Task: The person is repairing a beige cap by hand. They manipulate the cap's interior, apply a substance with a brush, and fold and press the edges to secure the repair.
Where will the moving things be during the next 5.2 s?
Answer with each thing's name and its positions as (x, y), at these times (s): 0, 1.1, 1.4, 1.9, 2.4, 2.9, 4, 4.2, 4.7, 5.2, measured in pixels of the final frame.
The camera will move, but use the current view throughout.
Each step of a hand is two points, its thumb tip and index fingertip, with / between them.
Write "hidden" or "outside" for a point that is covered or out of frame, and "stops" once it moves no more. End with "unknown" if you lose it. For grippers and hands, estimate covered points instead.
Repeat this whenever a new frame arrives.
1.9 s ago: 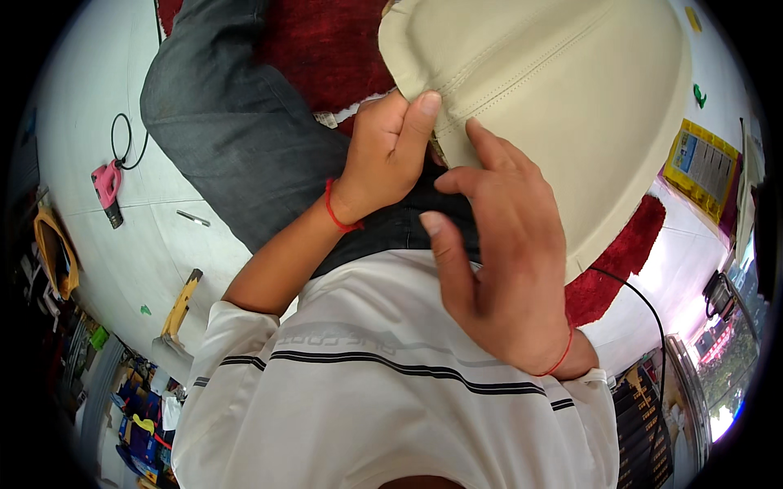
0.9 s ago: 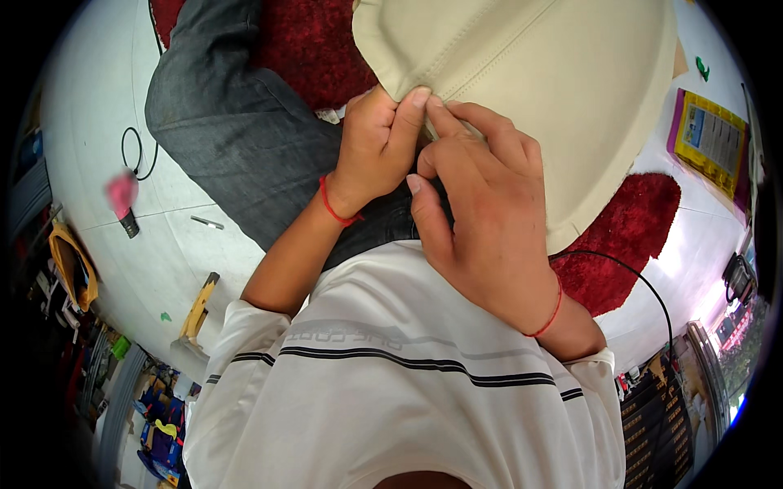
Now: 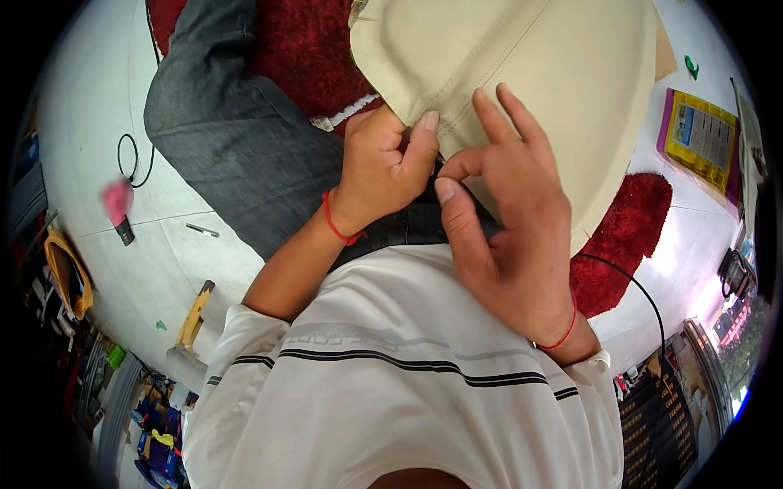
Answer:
beige leather-covered panel (cap): (520, 73) (525, 70) (518, 74) (517, 37) (523, 30) (514, 21) (538, 5) (540, 12) outside (547, 10)
left hand: (436, 116)/(443, 109) (411, 98)/(426, 109) (432, 97)/(446, 95) (455, 92)/(468, 77) (463, 95)/(448, 102) (477, 90)/(456, 99) (456, 68)/(451, 72) (457, 80)/(449, 82) (462, 81)/(450, 85) (487, 131)/(470, 132)
right hand: (450, 194)/(449, 183) (518, 170)/(516, 160) (480, 55)/outside (476, 58)/(477, 20) (495, 55)/(490, 22) (473, 23)/(470, 12) (436, 3)/outside (467, 16)/outside (477, 19)/outside (489, 52)/outside

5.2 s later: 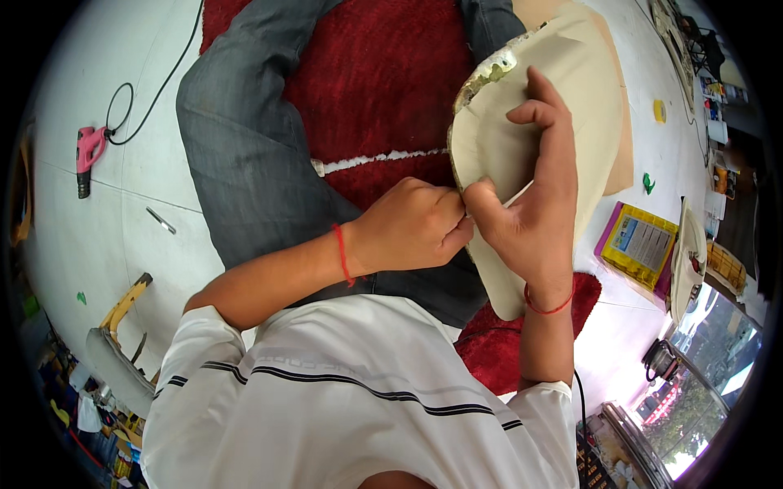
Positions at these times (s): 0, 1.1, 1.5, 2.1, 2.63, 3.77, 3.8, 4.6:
beige leather-covered panel (cap): (544, 147) (518, 149) (517, 142) (513, 143) (500, 132) (527, 160) (528, 159) (530, 145)
left hand: (465, 221)/(453, 218) (408, 92)/(435, 102) (389, 72)/(417, 82) (386, 104)/(375, 102) (400, 106)/(386, 104) (446, 187)/(446, 198) (445, 187)/(446, 199) (447, 182)/(460, 194)
right hand: (495, 168)/(519, 112) (583, 184)/(575, 172) (581, 175)/(569, 166) (588, 173)/(575, 163) (582, 180)/(568, 163) (523, 190)/(530, 190) (492, 197)/(502, 198) (473, 197)/(487, 205)

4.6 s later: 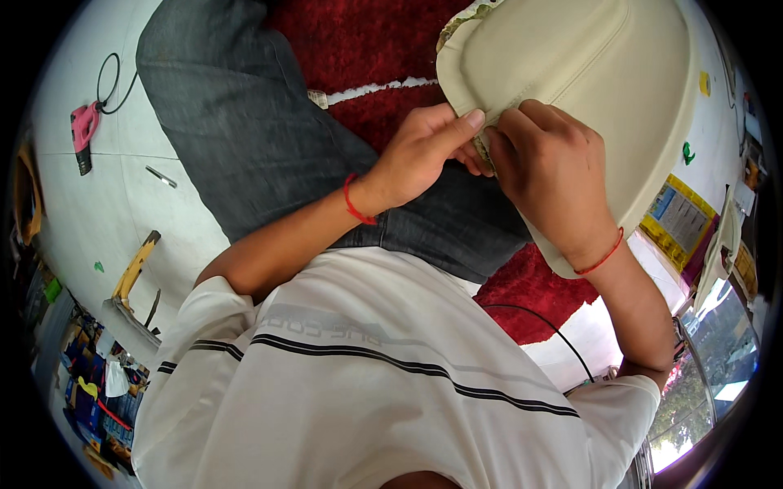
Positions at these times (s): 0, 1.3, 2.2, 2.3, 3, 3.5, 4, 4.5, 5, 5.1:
beige leather-covered panel (cap): (581, 86) (578, 139) (569, 125) (569, 126) (575, 130) (590, 152) (587, 143) (604, 145) (611, 143) (615, 138)
left hand: (474, 118)/(490, 133) (492, 140)/(486, 164) (480, 135)/(483, 149) (480, 135)/(483, 149) (494, 153)/(498, 164) (544, 221)/(545, 218) (541, 228)/(538, 234) (512, 197)/(567, 167) (532, 179)/(582, 178) (548, 179)/(598, 179)
right hand: (506, 139)/(523, 151) (477, 205)/(493, 162) (476, 204)/(466, 200) (475, 203)/(466, 198) (476, 231)/(482, 214) (559, 204)/(565, 205) (570, 178)/(578, 174) (591, 195)/(578, 177) (584, 206)/(575, 180) (590, 200)/(581, 177)

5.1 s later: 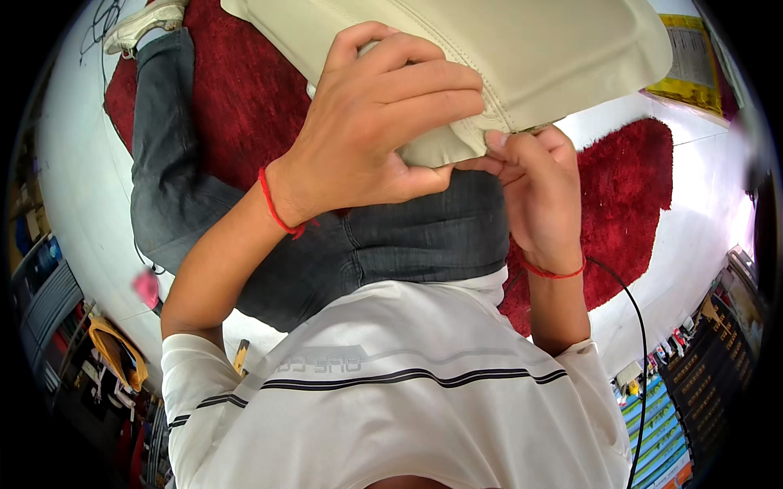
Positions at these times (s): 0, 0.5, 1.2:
beige leather-covered panel (cap): (465, 43) outside (485, 1)
left hand: (435, 148)/(473, 106) (494, 97)/(535, 46) (504, 139)/(520, 59)
right hand: (499, 131)/(476, 113) (552, 51)/(536, 51) (529, 83)/(515, 74)

